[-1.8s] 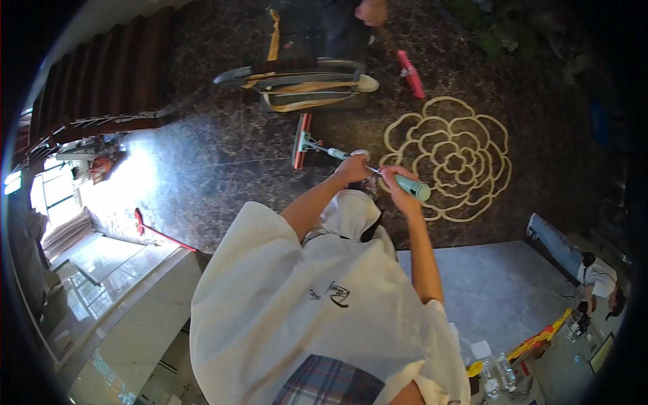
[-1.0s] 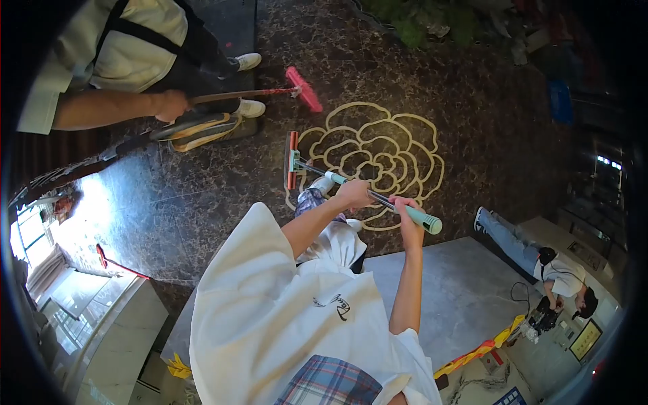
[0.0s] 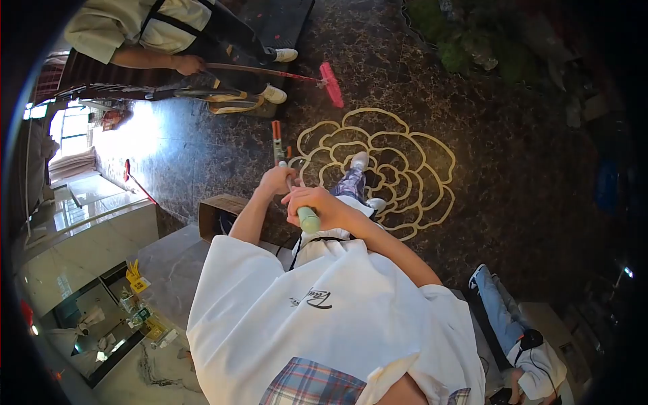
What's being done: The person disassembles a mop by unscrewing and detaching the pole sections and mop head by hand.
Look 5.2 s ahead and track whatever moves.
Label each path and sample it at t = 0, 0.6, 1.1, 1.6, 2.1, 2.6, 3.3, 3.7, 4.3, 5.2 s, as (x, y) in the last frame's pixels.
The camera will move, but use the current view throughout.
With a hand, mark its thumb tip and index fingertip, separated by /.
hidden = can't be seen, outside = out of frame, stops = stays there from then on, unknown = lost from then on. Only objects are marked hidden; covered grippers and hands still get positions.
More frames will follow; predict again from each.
sponge mop with mint-green handle: (289, 180) (332, 148) (396, 140) (479, 153) (514, 148) (538, 140) (534, 203) (525, 209) (500, 162) (523, 141)
left hand: (299, 183)/(291, 181) (333, 162)/(332, 160) (385, 151)/(385, 148) (455, 164)/(453, 162) (491, 154)/(486, 149) (511, 153)/(506, 149) (502, 205)/(500, 204) (492, 214)/(489, 212) (472, 170)/(469, 171) (502, 150)/(498, 148)
right hand: (293, 219)/(298, 214) (358, 162)/(362, 159) (435, 147)/(440, 144) (519, 174)/(522, 174) (550, 158)/(550, 158) (578, 150)/(578, 150) (570, 229)/(572, 228) (566, 229)/(566, 229) (545, 191)/(546, 188) (551, 147)/(554, 149)

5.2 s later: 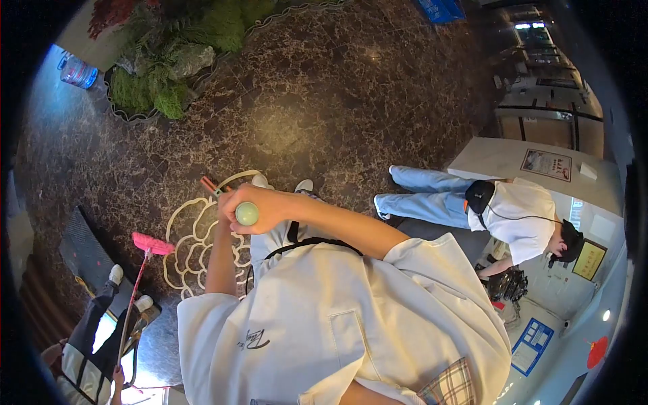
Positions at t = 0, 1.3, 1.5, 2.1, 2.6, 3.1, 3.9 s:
sponge mop with mint-green handle: (233, 204) (226, 211) (239, 200) (300, 141) (321, 124) (305, 122) (256, 103)
left hand: (244, 198)/(240, 200) (234, 211)/(232, 214) (242, 206)/(241, 207) (291, 160)/(285, 158) (309, 142)/(303, 142) (294, 142)/(292, 144) (267, 106)/(263, 108)
right hand: (236, 231)/(243, 223) (247, 228)/(252, 221) (260, 213)/(266, 206) (346, 129)/(353, 124) (363, 114)/(370, 110) (345, 104)/(352, 100) (293, 36)/(282, 25)

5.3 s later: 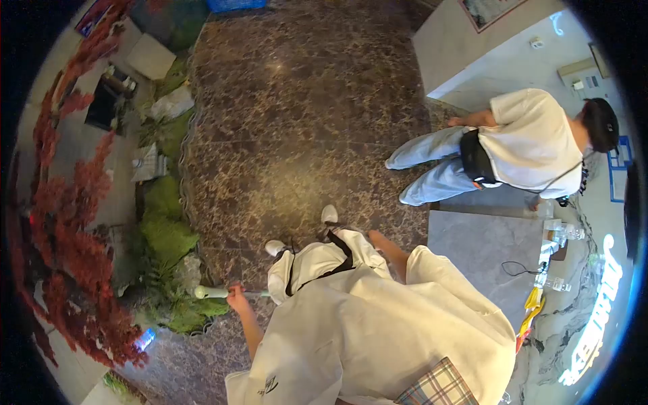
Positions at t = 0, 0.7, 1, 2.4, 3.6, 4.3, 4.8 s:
sponge mop with mint-green handle: (253, 294) (248, 268) (238, 275) (267, 359) (231, 211) (229, 69) (261, 30)
left hand: (237, 284)/(237, 286) (212, 242)/(211, 248) (197, 254)/(193, 256) outside/(269, 404) (223, 194)/(215, 200) (218, 53)/(211, 58) (271, 32)/(263, 35)
right hand: (363, 235)/(361, 236) (385, 234)/(381, 232) (381, 226)/(381, 228) (307, 206)/(307, 208) outside (362, 97)/(360, 100) (365, 46)/(365, 50)

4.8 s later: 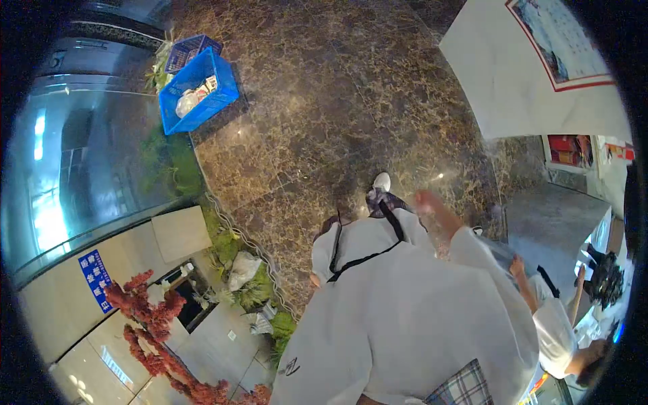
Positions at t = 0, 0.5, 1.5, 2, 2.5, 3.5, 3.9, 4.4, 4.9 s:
sponge mop with mint-green handle: (299, 267) (291, 196) (253, 161) (223, 93) (232, 94) (288, 99) (296, 138) (277, 164) (292, 185)
left hand: (312, 268)/(304, 266) (298, 193)/(294, 195) (253, 135)/(247, 141) (217, 60)/(211, 65) (226, 93)/(229, 94) (271, 42)/(275, 49) (272, 128)/(277, 138) (264, 174)/(270, 178) (404, 223)/(403, 223)
right hand: (414, 194)/(415, 197) (488, 36)/(481, 35) outside (219, 37)/(223, 39) (241, 36)/(245, 38) (293, 121)/(299, 119) (300, 145)/(301, 142) (279, 161)/(279, 159) (285, 191)/(287, 191)

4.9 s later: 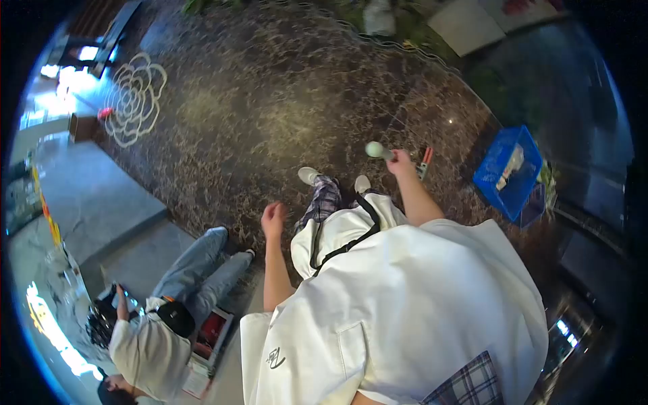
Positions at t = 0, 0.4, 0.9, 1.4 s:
sponge mop with mint-green handle: (395, 157) (403, 159) (372, 115) (285, 88)
left hand: (280, 205)/(279, 202) (255, 272)/(257, 273) (186, 150)/(189, 150) (175, 177)/(176, 181)
right hand: (398, 147)/(396, 149) (404, 144)/(398, 148) (381, 113)/(380, 116) (269, 76)/(268, 78)

